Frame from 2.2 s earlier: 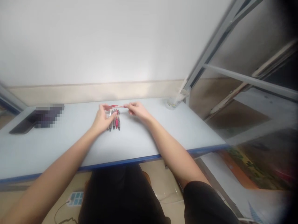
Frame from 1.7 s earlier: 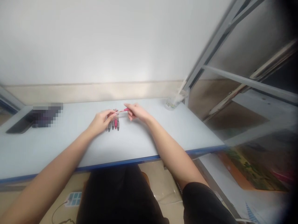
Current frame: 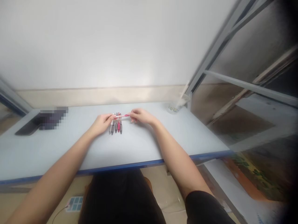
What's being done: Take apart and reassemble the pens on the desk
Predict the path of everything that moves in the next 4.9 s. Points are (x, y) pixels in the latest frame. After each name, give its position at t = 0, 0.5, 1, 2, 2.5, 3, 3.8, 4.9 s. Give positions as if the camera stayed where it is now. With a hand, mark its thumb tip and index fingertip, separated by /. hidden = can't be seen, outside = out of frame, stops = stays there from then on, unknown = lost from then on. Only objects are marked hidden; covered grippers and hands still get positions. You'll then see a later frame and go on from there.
red and clear pen: (123, 116) (125, 111) (125, 111) (119, 114) (116, 114) (116, 114) (117, 113) (124, 120)
left hand: (115, 115)/(112, 123) (119, 120)/(118, 122) (118, 118)/(118, 120) (115, 114)/(113, 112) (114, 112)/(109, 112) unknown
right hand: (126, 114)/(131, 118) (130, 104)/(133, 105) (132, 103)/(134, 101) (125, 110)/(131, 119) (122, 113)/(125, 116) (123, 115)/(126, 119) (125, 110)/(130, 118) (122, 121)/(119, 112)

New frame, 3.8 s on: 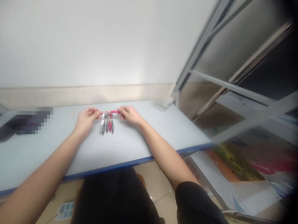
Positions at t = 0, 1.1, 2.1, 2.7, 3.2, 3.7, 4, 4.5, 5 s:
red and clear pen: (108, 113) (114, 119) (121, 118) (121, 117) (122, 117) (122, 116) (121, 117) stops
black and clear pen: (112, 124) (112, 124) (112, 121) (113, 118) (113, 118) (112, 116) (107, 116) (102, 118) (102, 118)
left hand: (103, 111)/(97, 111) (110, 114)/(107, 109) (113, 123)/(111, 125) (112, 124)/(111, 127) (112, 123)/(110, 126) (112, 120)/(111, 123) (109, 115)/(108, 117) (103, 116)/(103, 120) (104, 116)/(103, 120)
right hand: (116, 109)/(121, 117) (113, 120)/(109, 111) (119, 115)/(119, 107) stops

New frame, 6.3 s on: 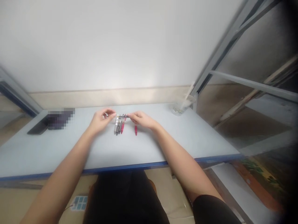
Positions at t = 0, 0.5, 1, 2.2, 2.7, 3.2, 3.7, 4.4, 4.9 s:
black and clear pen: (118, 116) (123, 122) (125, 121) (126, 125) (125, 121) (124, 118) (127, 114) (123, 117) (123, 118)
left hand: (118, 115)/(116, 114) (122, 122)/(116, 130) (125, 120)/(121, 127) (126, 123)/(121, 130) (123, 120)/(120, 126) (123, 120)/(120, 123) (122, 119)/(121, 122) (122, 118)/(122, 125) (122, 118)/(120, 126)
right hand: (125, 114)/(136, 121) (124, 120)/(136, 128) (123, 117)/(135, 125) (128, 119)/(133, 124) (126, 116)/(133, 124) (130, 117)/(132, 114) (137, 103)/(136, 103) (130, 113)/(129, 111) (129, 113)/(132, 114)

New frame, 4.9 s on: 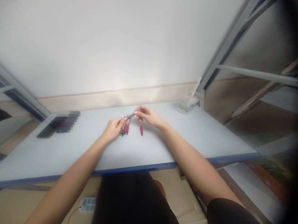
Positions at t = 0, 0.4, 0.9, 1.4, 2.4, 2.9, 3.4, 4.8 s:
black and clear pen: (128, 119) (128, 117) (129, 119) (130, 118) (131, 123) (137, 122) stops
left hand: (126, 119)/(125, 127) (124, 118)/(123, 123) (126, 121)/(128, 122) (127, 120)/(129, 120) (132, 119)/(134, 119) (130, 123)/(126, 123) stops
right hand: (133, 113)/(136, 115) (132, 112)/(143, 120) (132, 115)/(136, 122) (135, 118)/(135, 114) (133, 111)/(134, 111) (134, 112)/(136, 110) stops

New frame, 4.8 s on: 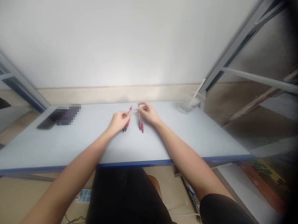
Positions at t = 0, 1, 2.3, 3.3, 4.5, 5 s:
black and clear pen: (140, 119) (140, 123) stops
red and clear pen: (129, 117) (127, 114) (132, 113) (134, 110) (133, 114) (134, 114)
left hand: (131, 114)/(128, 121) (129, 114)/(123, 102) (128, 114)/(127, 120) (127, 115)/(127, 118) (131, 115)/(130, 118) (132, 115)/(130, 121)
right hand: (136, 108)/(138, 105) (137, 113)/(136, 112) (135, 111)/(140, 115) (143, 105)/(143, 104) (138, 111)/(141, 114) (137, 116)/(138, 114)

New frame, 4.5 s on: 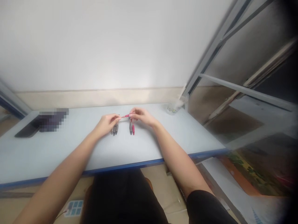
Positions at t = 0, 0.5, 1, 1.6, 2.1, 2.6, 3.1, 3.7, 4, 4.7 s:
red and clear pen: (123, 117) (124, 117) (125, 119) (129, 117) (130, 120) (129, 119) stops
gray and clear pen: (117, 127) (117, 127) (117, 127) (117, 127) (118, 122) stops
left hand: (121, 118)/(121, 120) (122, 118)/(120, 124) (122, 116)/(116, 114) (119, 112)/(116, 106) (121, 120)/(115, 123) (120, 124)/(116, 126) stops
right hand: (127, 113)/(131, 116) (127, 119)/(128, 116) (126, 122)/(130, 123) (125, 118)/(126, 104) (130, 118)/(128, 107) (126, 117)/(128, 108) (125, 115)/(128, 110) stops

